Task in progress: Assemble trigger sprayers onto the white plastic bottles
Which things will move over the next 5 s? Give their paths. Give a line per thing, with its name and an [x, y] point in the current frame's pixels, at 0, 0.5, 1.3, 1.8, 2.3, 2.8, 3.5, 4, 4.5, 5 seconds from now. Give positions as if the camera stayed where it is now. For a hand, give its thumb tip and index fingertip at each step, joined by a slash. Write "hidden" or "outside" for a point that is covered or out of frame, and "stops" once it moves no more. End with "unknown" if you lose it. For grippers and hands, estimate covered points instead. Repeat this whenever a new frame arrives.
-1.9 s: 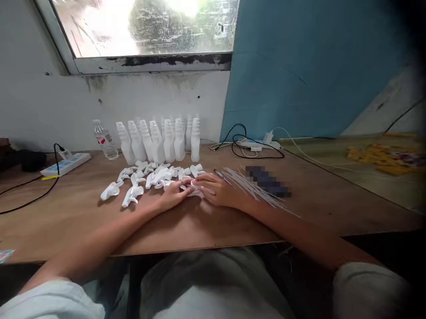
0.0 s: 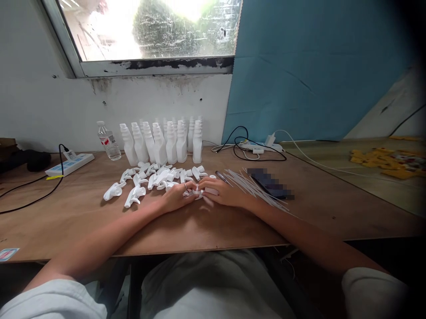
thin plastic dip tube: hidden hidden [240, 182] [233, 157] [234, 156] [230, 158] [227, 159] [230, 166] [220, 153] [212, 149]
right hand: [203, 192]/[197, 193] [238, 180]/[247, 182] [230, 172]/[236, 175] [229, 158]/[230, 157] [232, 157]/[233, 156] [228, 161]/[229, 159] [211, 176]/[211, 176] [201, 186]/[205, 191] [197, 186]/[200, 191] [200, 158]/[204, 174]

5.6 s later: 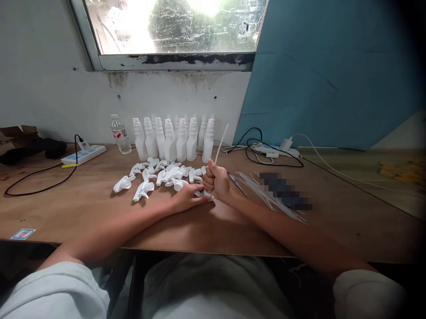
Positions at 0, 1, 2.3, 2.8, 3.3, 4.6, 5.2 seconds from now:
white trigger sprayer head: [206, 193] [204, 198] [398, 90] [415, 59] outside [232, 133] [230, 132]
thin plastic dip tube: [218, 155] [237, 167] [295, 114] [304, 107] [314, 101] hidden hidden
white plastic bottle: [208, 144] [208, 144] [223, 135] [220, 147] [224, 171] [223, 183] [221, 183]
left hand: [211, 200]/[208, 196] [205, 183]/[204, 171] [229, 130]/[230, 115] [229, 145]/[233, 129] [243, 160]/[248, 147] [225, 130]/[229, 124] [223, 131]/[226, 126]
right hand: [211, 158]/[216, 176] [217, 192]/[206, 190] [350, 98]/[344, 93] unknown

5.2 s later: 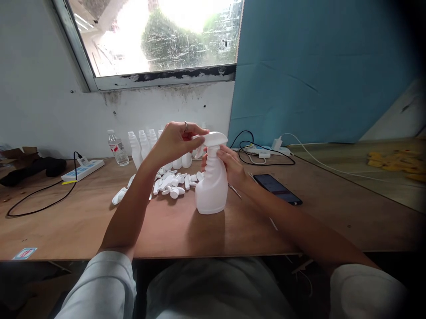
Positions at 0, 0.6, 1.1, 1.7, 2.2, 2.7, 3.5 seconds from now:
right hand: [216, 151]/[211, 148] [213, 153]/[211, 147] [214, 153]/[209, 145] [210, 154]/[210, 145] [211, 155]/[209, 145] [210, 154]/[211, 153] [204, 160]/[202, 158]

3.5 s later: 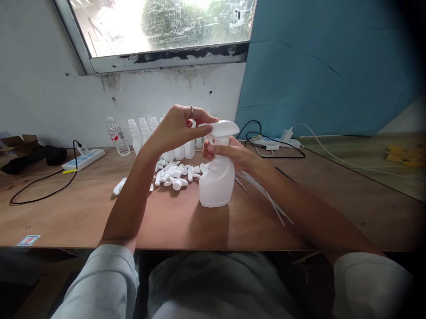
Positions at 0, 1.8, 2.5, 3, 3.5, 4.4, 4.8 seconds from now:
white trigger sprayer head: [222, 129] [60, 125] [57, 125] stops
white plastic bottle: [217, 179] [88, 161] stops
left hand: [213, 127]/[216, 123] [62, 129]/[55, 132] [64, 138]/[55, 136] [49, 135]/[34, 130] [56, 90]/[51, 78] [189, 157]/[190, 155] [186, 178]/[187, 176]
right hand: [210, 150]/[207, 148] [207, 197]/[203, 197] stops

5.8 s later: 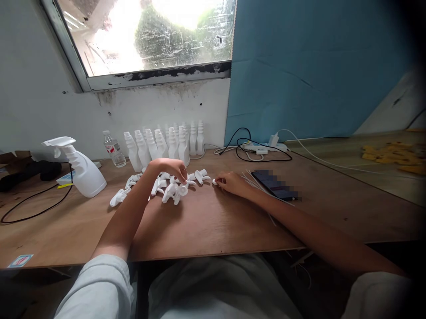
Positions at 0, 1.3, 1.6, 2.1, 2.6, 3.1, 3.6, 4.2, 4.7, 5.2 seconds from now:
white trigger sprayer head: [180, 192] [211, 203] stops
white screw collar: [214, 183] [215, 180] [219, 181] [207, 192] [205, 196] hidden hidden [204, 201] stops
left hand: [185, 185]/[185, 184] [204, 193]/[204, 196] [204, 193]/[204, 196] [205, 195]/[204, 198] [204, 196]/[205, 198] [206, 206]/[208, 199] [208, 207]/[210, 199] [207, 206]/[208, 201] [207, 206]/[210, 197] [208, 207]/[210, 196]
right hand: [218, 182]/[215, 183] [217, 184]/[217, 183] [220, 184]/[219, 185] [211, 190]/[209, 191] [213, 200]/[209, 201] [213, 200]/[210, 202] [212, 200]/[210, 201] [234, 180]/[241, 184] [251, 191]/[256, 192] [242, 168]/[245, 173]

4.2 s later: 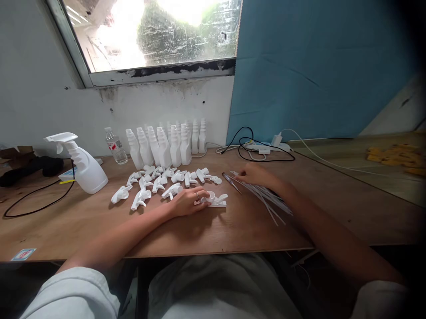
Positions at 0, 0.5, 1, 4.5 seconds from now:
thin plastic dip tube: hidden hidden [251, 170] [215, 158]
left hand: [208, 204]/[209, 200] [208, 204]/[211, 195] [209, 205]/[211, 194] [9, 160]/[22, 152]
right hand: [235, 179]/[243, 183] [252, 191]/[258, 192] [244, 167]/[247, 172] [211, 185]/[214, 159]

